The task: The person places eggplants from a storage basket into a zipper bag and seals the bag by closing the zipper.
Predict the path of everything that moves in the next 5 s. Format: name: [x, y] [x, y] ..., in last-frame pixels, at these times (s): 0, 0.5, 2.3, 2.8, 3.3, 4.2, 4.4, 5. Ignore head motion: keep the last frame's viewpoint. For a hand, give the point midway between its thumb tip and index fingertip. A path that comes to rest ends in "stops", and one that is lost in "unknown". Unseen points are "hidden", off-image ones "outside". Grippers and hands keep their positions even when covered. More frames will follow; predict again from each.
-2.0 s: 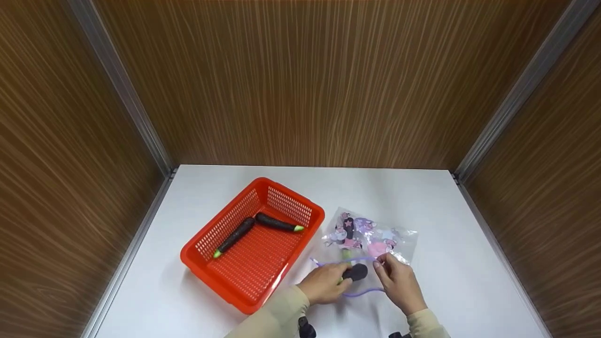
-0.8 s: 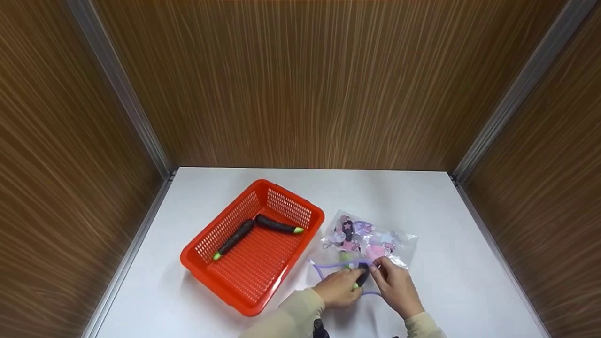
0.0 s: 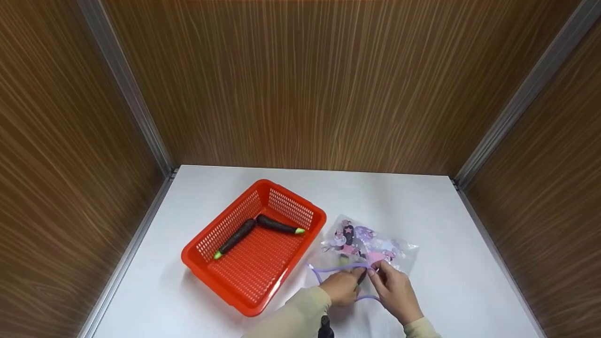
clear printed zipper bag with purple zip: [364, 256] [363, 258] [352, 263] [352, 263] [352, 262] [355, 258] stops

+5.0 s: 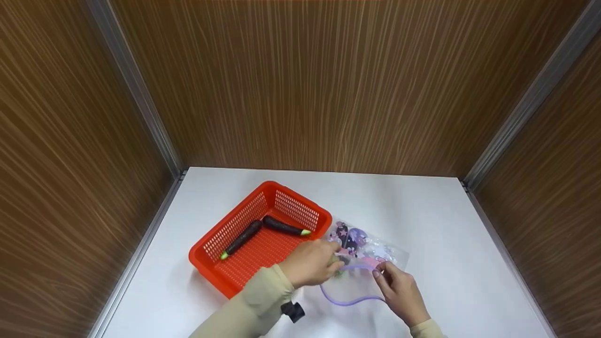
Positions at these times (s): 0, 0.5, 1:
left hand: [347, 258] [293, 232] [267, 220]

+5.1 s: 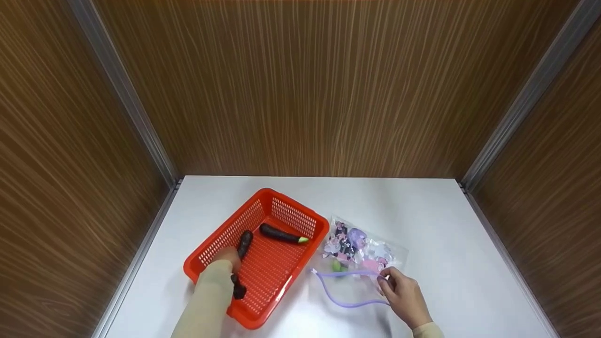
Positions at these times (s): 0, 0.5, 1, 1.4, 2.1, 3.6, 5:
dark purple eggplant: [241, 251] [241, 251] [241, 251] [241, 251] [250, 246] [278, 247] [299, 253]
left hand: [244, 262] [245, 262] [243, 264] [244, 262] [250, 257] [277, 250] [298, 257]
right hand: [384, 276] [389, 267] stops

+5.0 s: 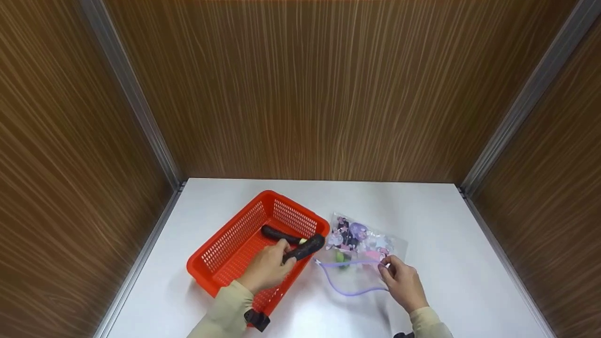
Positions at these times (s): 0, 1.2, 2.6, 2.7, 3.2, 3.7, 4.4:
dark purple eggplant: [300, 252] [335, 279] [358, 286] [359, 286] [362, 288] [362, 287] [360, 279]
left hand: [299, 256] [331, 279] [358, 286] [357, 286] [359, 287] [360, 288] [362, 282]
right hand: [385, 264] [381, 263] [373, 265] [373, 265] [370, 267] stops

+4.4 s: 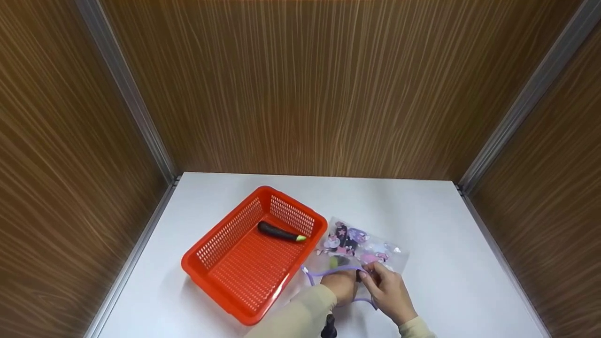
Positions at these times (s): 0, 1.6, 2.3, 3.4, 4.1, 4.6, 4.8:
dark purple eggplant: [358, 277] hidden hidden [341, 264] stops

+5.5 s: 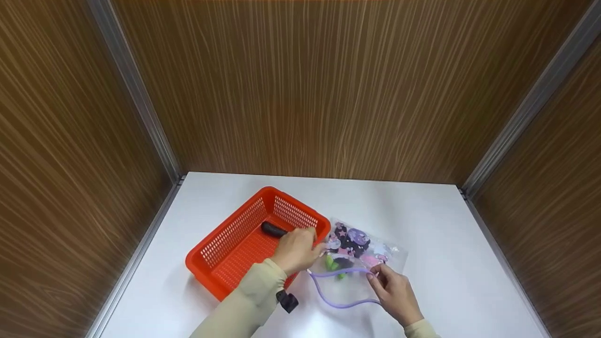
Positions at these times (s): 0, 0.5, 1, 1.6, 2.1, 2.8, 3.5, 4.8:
dark purple eggplant: [281, 233] [281, 233] [281, 233] [284, 233] [285, 231] [285, 229] [273, 237] [268, 235]
left hand: [325, 242] [303, 226] [286, 219] [282, 224] [279, 222] [278, 224] [272, 229] [274, 232]

